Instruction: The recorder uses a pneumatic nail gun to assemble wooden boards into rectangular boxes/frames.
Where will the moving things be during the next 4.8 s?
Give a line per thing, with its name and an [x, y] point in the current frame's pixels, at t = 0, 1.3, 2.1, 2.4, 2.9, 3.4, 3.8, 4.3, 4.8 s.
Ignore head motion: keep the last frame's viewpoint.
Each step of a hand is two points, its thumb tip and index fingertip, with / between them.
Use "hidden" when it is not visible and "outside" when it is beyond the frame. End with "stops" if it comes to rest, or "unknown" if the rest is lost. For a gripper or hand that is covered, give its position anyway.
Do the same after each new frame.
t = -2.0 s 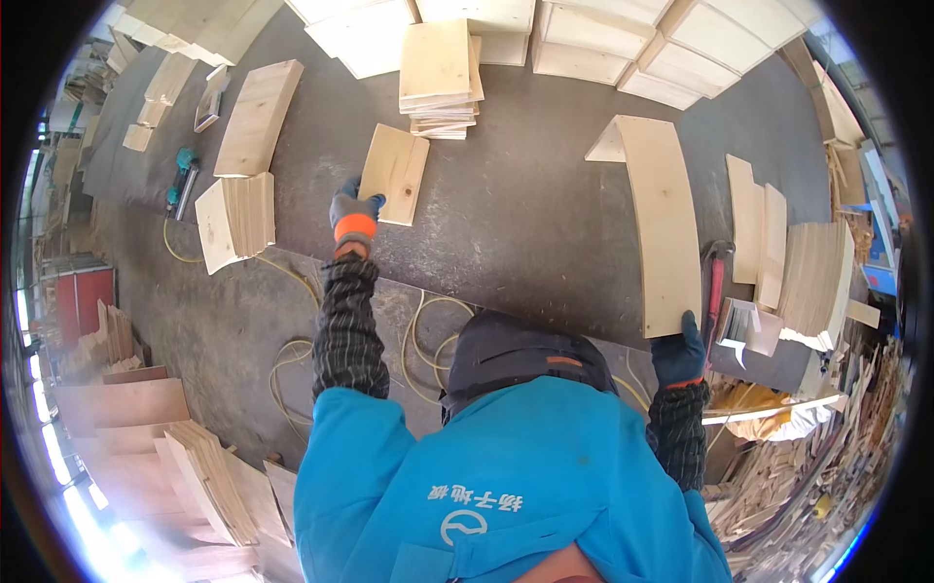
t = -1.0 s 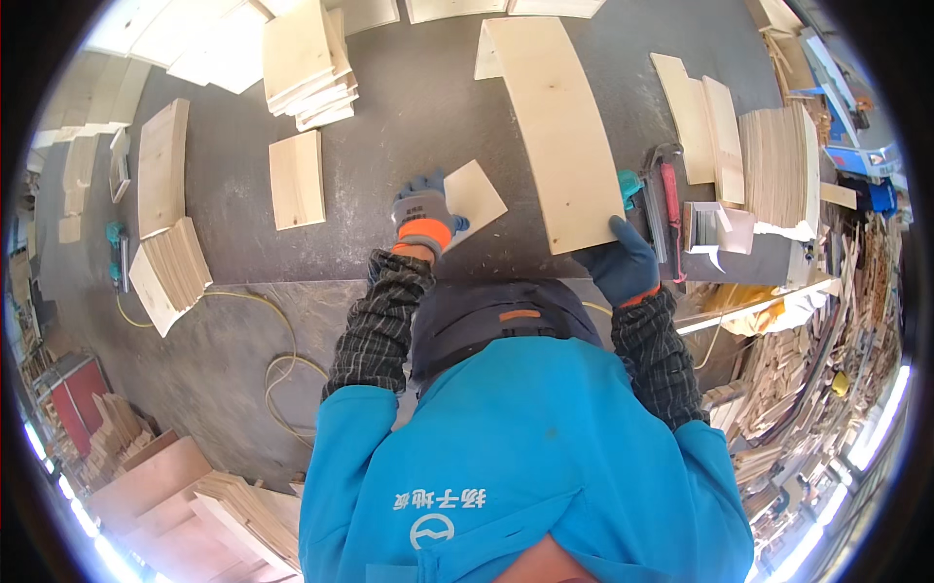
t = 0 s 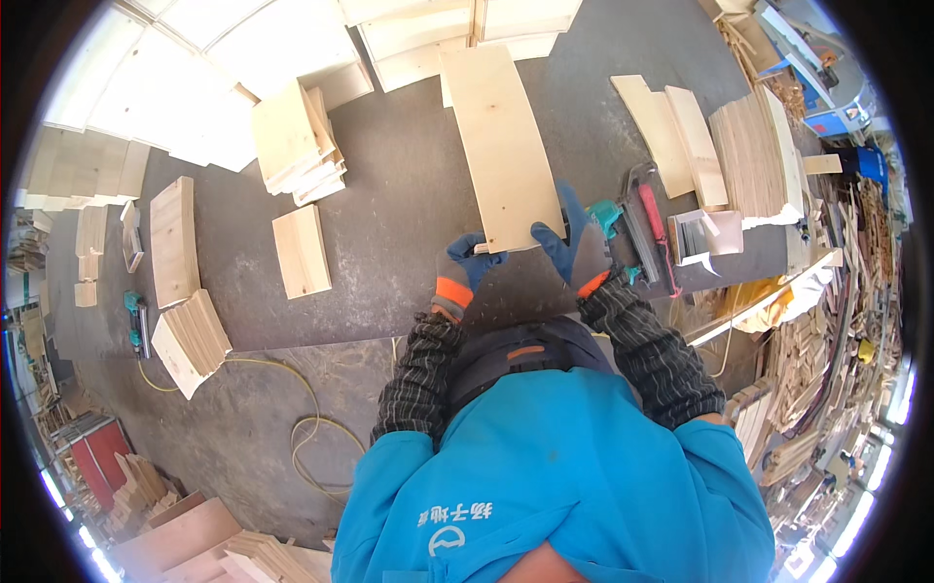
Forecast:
left hand: [501, 253]/[496, 241] [480, 257]/[482, 247] [481, 258]/[480, 243] [482, 255]/[481, 239] [480, 254]/[480, 240] [491, 253]/[473, 234] [514, 253]/[501, 212] [508, 250]/[498, 217] [509, 252]/[500, 224]
right hand: [536, 229]/[560, 186] [553, 249]/[542, 211] stops

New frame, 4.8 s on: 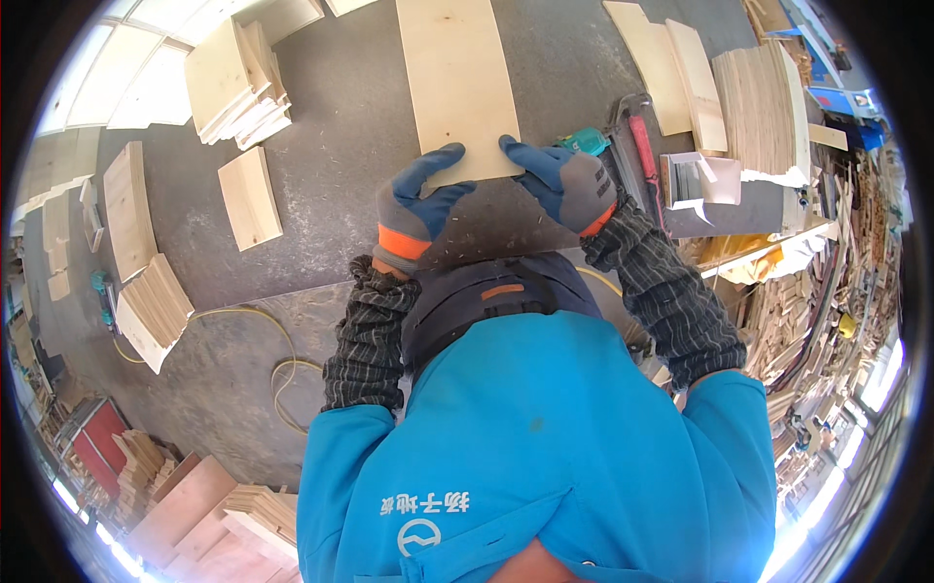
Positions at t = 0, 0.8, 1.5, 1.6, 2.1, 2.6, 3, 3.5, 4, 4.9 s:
teal pneumatic nail gun: [588, 144] [588, 144] [585, 153] [586, 153] [616, 186] [591, 185] [585, 186] [624, 202] [565, 194] [508, 189]
left hand: [471, 186]/[460, 153] [471, 187]/[459, 153] [472, 183]/[462, 151] [472, 183]/[461, 151] [474, 183]/[464, 153] [479, 184]/[468, 156] [480, 183]/[469, 156] [481, 184]/[471, 152] [461, 190]/[440, 147] [457, 190]/[446, 149]
right hand: [527, 178]/[508, 138] [530, 180]/[510, 143] [584, 191]/[612, 155] [589, 191]/[610, 156] [613, 267]/[607, 265] [585, 266]/[579, 254] [573, 266]/[572, 248] [603, 283]/[597, 282] [551, 278]/[547, 266] [502, 275]/[505, 260]

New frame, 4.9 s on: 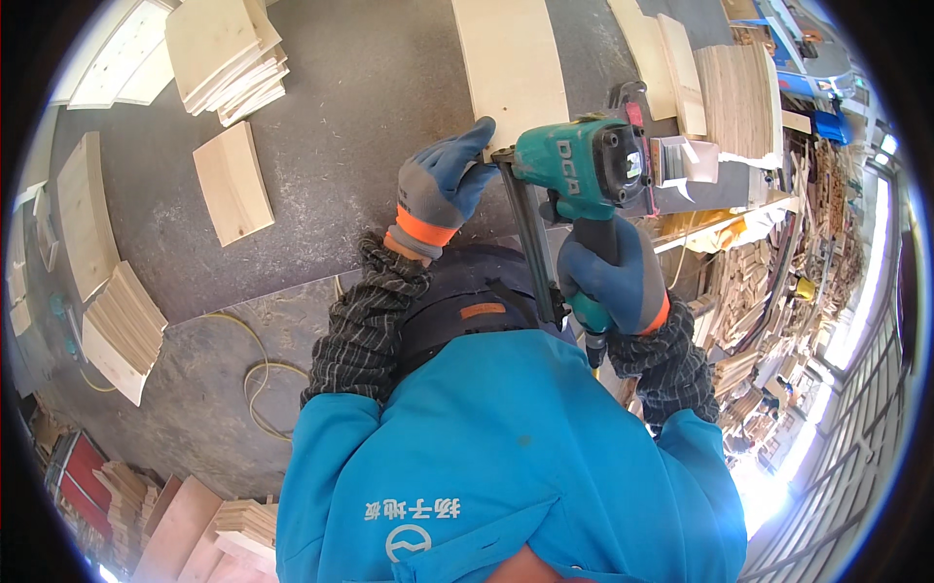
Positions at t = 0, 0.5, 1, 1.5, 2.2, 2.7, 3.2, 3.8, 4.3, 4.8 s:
long wooden board with attached end piece: [514, 67] [512, 65] [509, 64] [508, 68] [503, 41] [452, 49] [554, 69] [503, 82] [497, 85] [524, 74]
short wooden board: hidden hidden hidden hidden hidden [543, 175] [539, 155] [494, 176] [481, 177] [542, 157]
long plain wooden board: [644, 55] [644, 55] [644, 55] [644, 55] [644, 55] [644, 55] [644, 55] [636, 52] [648, 46] [688, 78]
teal pneumatic nail gun: [576, 169] [603, 170] [629, 171] [626, 173] [606, 161] [608, 146] stops
left hand: [494, 167]/[492, 125] [499, 163]/[489, 125] [500, 160]/[487, 125] [496, 163]/[484, 126] [482, 117]/[442, 91] [440, 152]/[452, 133] [435, 194]/[431, 171] [475, 190]/[467, 174] [456, 182]/[456, 166] [498, 164]/[489, 137]
right hand: [570, 252]/[562, 237] [594, 247]/[583, 230] [619, 245]/[600, 232] [622, 242]/[599, 223] [611, 196]/[625, 162] [590, 199]/[601, 151] [556, 196]/[552, 171] [634, 112]/[659, 97] [666, 103]/[669, 92] [725, 163]/[713, 157]

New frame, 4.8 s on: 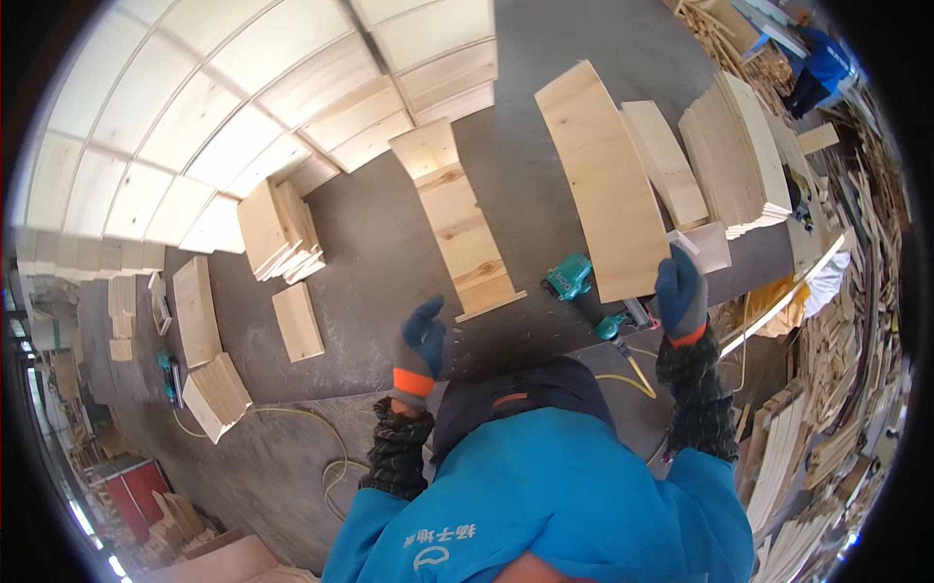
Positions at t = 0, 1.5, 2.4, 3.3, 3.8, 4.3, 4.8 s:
long wooden board with attached end piece: [463, 240] hidden hidden hidden hidden hidden [430, 245]
long plain wooden board: [607, 182] [458, 222] [458, 228] [460, 234] [458, 231] [463, 238] [468, 240]
teal pneumatic nail gun: [571, 278] [571, 278] [571, 278] [571, 278] [574, 275] [608, 283] [566, 312]
left hand: [449, 319]/[445, 298] [444, 251]/[445, 224] [460, 322]/[454, 296] [468, 326]/[457, 300] stops
right hand: [665, 259]/[656, 256] [528, 309]/[521, 275] [531, 303]/[517, 279] [542, 313]/[524, 288] [581, 310]/[607, 272] [606, 338]/[607, 327] [565, 378]/[565, 356]

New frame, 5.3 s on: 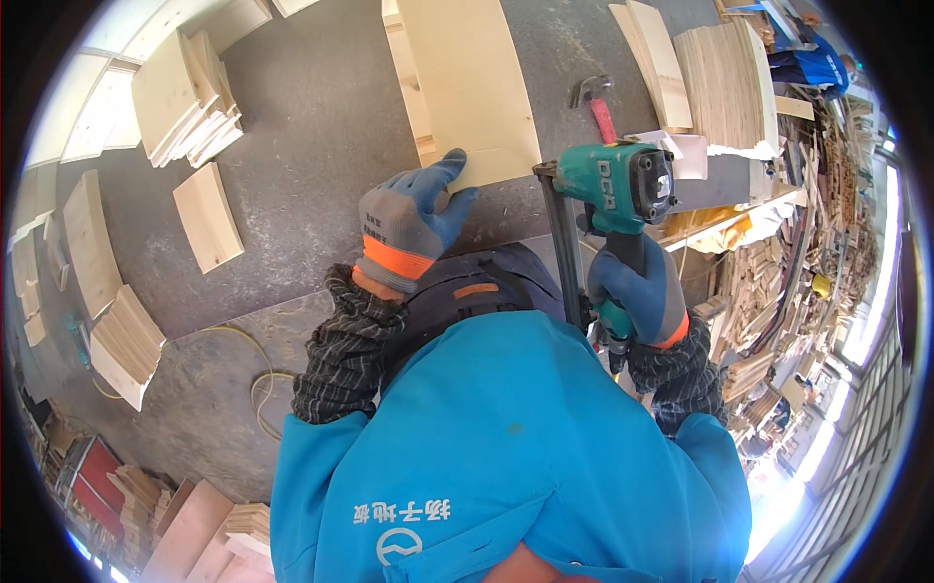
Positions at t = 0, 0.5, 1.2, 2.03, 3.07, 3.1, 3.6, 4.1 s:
long plain wooden board: [473, 85] [475, 84] [472, 83] [472, 81] [472, 83] [472, 83] [471, 80] [458, 63]
teal pneumatic nail gun: [610, 185] [601, 196] [548, 192] [580, 193] [604, 188] [604, 188] [658, 181] [559, 162]
left hand: [467, 191]/[458, 164] [472, 193]/[463, 162] [465, 198]/[467, 158] [473, 192]/[467, 158] [473, 194]/[466, 159] [473, 193]/[466, 159] [466, 194]/[457, 157] [451, 107]/[433, 81]
right hand: [606, 264]/[590, 231] [596, 284]/[582, 260] [546, 280]/[537, 249] [569, 278]/[554, 243] [599, 269]/[579, 238] [598, 268]/[578, 239] [633, 248]/[625, 225] [572, 199]/[595, 169]

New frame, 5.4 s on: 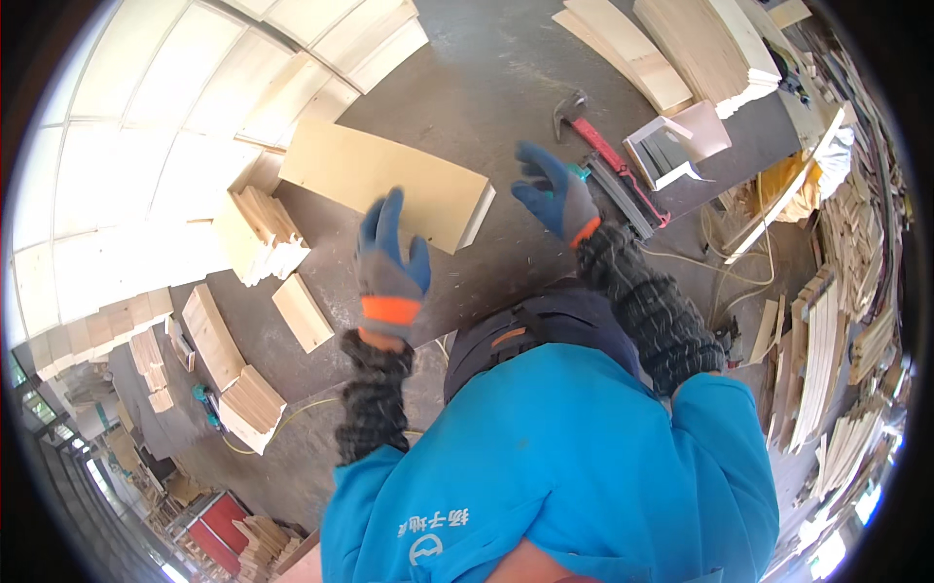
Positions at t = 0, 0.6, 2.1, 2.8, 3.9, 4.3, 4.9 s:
long plain wooden board: [387, 181] [422, 157] stops
teal pneumatic nail gun: [587, 175] [587, 175] [587, 175] [587, 175] [587, 185] [594, 177] [555, 179]
left hand: [418, 239]/[404, 191] [458, 260]/[436, 230] [447, 229]/[434, 207] stops
right hand: [520, 187]/[529, 151] [509, 230]/[498, 203] [506, 202]/[499, 186] [518, 209]/[496, 192] [598, 221]/[604, 189] [588, 253]/[590, 249] [554, 258]/[559, 259]

